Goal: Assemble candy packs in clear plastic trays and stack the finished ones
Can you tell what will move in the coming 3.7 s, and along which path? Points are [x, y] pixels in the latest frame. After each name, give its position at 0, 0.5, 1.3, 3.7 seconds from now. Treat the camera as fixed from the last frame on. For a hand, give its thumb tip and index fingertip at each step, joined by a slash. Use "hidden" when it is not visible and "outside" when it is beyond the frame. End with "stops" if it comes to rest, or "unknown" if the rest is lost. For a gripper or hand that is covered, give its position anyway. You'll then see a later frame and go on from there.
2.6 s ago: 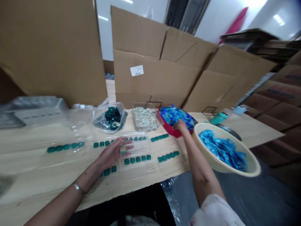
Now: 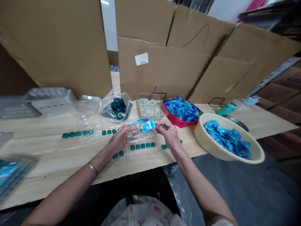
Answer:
clear plastic tray: [141, 129] [132, 128] [25, 218] outside
blue stick packet: [140, 121] [134, 117] [3, 216] outside
light blue sachet: [148, 126] [141, 127] [52, 197] outside
small white and green packet: [130, 134] [125, 132] outside hidden
clear insert with five green candies: [78, 134] [78, 134] [73, 135] outside
left hand: [128, 127]/[131, 126] [120, 122]/[125, 122] outside [46, 164]/[49, 157]
right hand: [157, 125]/[157, 124] [153, 124]/[151, 123] [77, 145]/[74, 148] [126, 123]/[124, 124]

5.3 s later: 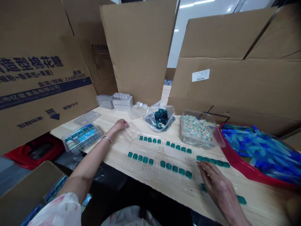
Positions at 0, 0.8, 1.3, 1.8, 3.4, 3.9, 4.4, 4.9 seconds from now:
clear plastic tray: [128, 130] [170, 132] [170, 127] [171, 139] [174, 146] stops
left hand: [130, 125]/[127, 126] [165, 129]/[158, 113] [166, 129]/[166, 126] [163, 131]/[166, 130] [164, 136]/[167, 135] stops
right hand: [202, 170]/[198, 163] [191, 135]/[192, 131] [240, 143]/[235, 141] [238, 146]/[237, 145] [202, 136]/[200, 135] [204, 132]/[202, 131] [203, 135]/[202, 135] [201, 128]/[201, 128]

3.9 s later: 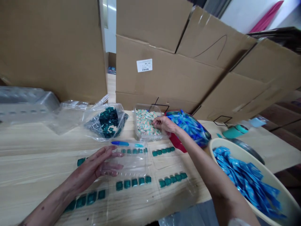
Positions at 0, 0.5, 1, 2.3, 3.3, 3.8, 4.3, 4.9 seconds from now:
clear plastic tray: [127, 159] [127, 159] [127, 159] [126, 159] [126, 158] [126, 159] [126, 158] [119, 157]
blue stick packet: [126, 144] [126, 144] [126, 144] [126, 145] [125, 145] [125, 145] [125, 144] [116, 144]
small white and green packet: hidden hidden hidden hidden hidden hidden [146, 117] [111, 158]
right hand: [155, 126]/[153, 125] [154, 129]/[154, 130] [152, 124]/[152, 123] [150, 124]/[150, 125] [145, 123]/[144, 124] [142, 123]/[144, 124] [142, 120]/[145, 119] [112, 159]/[112, 158]

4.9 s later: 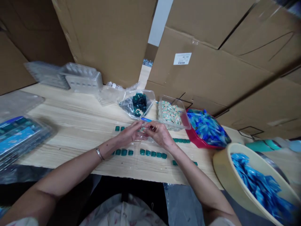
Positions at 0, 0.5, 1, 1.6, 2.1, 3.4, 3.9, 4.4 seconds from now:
blue stick packet: [149, 121] [148, 121] [150, 121] [150, 122] [147, 121] [154, 123] stops
right hand: [144, 130]/[144, 130] [144, 130]/[142, 130] [144, 132]/[142, 131] [144, 130]/[142, 133] [148, 129]/[143, 129] [165, 113]/[165, 112] [163, 110]/[162, 109] [163, 110]/[164, 109]

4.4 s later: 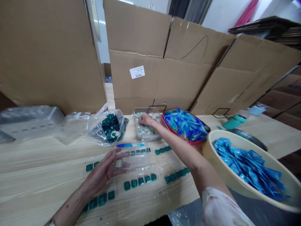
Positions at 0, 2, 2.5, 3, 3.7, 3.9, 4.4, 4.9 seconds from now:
clear plastic tray: [131, 159] [136, 165] [132, 160] [133, 162] [129, 160] [131, 161] [107, 165] outside
blue stick packet: [130, 145] [134, 150] [131, 146] [132, 149] [128, 148] [130, 149] [103, 153] outside
small white and green packet: [119, 163] [122, 168] [119, 163] [120, 167] [118, 166] [119, 167] [86, 182] outside
light blue sachet: hidden hidden hidden hidden [137, 159] [139, 165] [119, 167] outside
left hand: [116, 154]/[122, 150] [121, 160]/[126, 155] [118, 155]/[125, 150] [120, 158]/[125, 153] [117, 158]/[122, 154] [117, 159]/[122, 154] [79, 173]/[92, 164] unknown
right hand: [140, 123]/[140, 122] [193, 134]/[193, 137] unknown

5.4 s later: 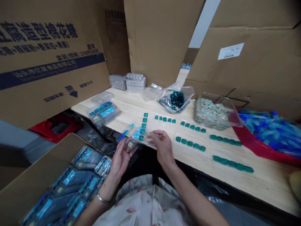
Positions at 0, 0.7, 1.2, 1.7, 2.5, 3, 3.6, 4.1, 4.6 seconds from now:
clear plastic tray: [134, 137] [133, 137] [132, 137] [132, 137] [104, 110] [102, 113] [104, 108] stops
blue stick packet: [126, 132] [123, 135] [122, 134] [121, 135] [90, 105] [94, 109] [97, 105] stops
small white and green packet: [130, 145] [130, 146] [128, 146] [128, 146] [95, 119] [96, 118] hidden hidden hidden
light blue sachet: [137, 134] [139, 133] [137, 135] [138, 134] [110, 110] [106, 112] [108, 108] stops
clear insert with five green candies: [143, 127] [134, 130] [133, 130] [130, 131] [101, 105] [101, 108] [102, 104] stops
clear plastic tray: [152, 93] [152, 93] [152, 93] [152, 93] [152, 93] [152, 93] [152, 93] [155, 91] [157, 80]
left hand: [124, 141]/[126, 138] [123, 140]/[128, 137] [118, 139]/[126, 136] [118, 139]/[126, 136] [88, 111]/[88, 106] [93, 110]/[85, 106] [94, 107]/[82, 102] [152, 93]/[155, 90] [156, 85]/[159, 83]
right hand: [152, 132]/[155, 133] [145, 124]/[145, 121] [143, 124]/[143, 122] [141, 126]/[141, 124] [116, 103]/[114, 101] [107, 103]/[105, 99] [123, 113]/[122, 110] [174, 143]/[172, 148] unknown

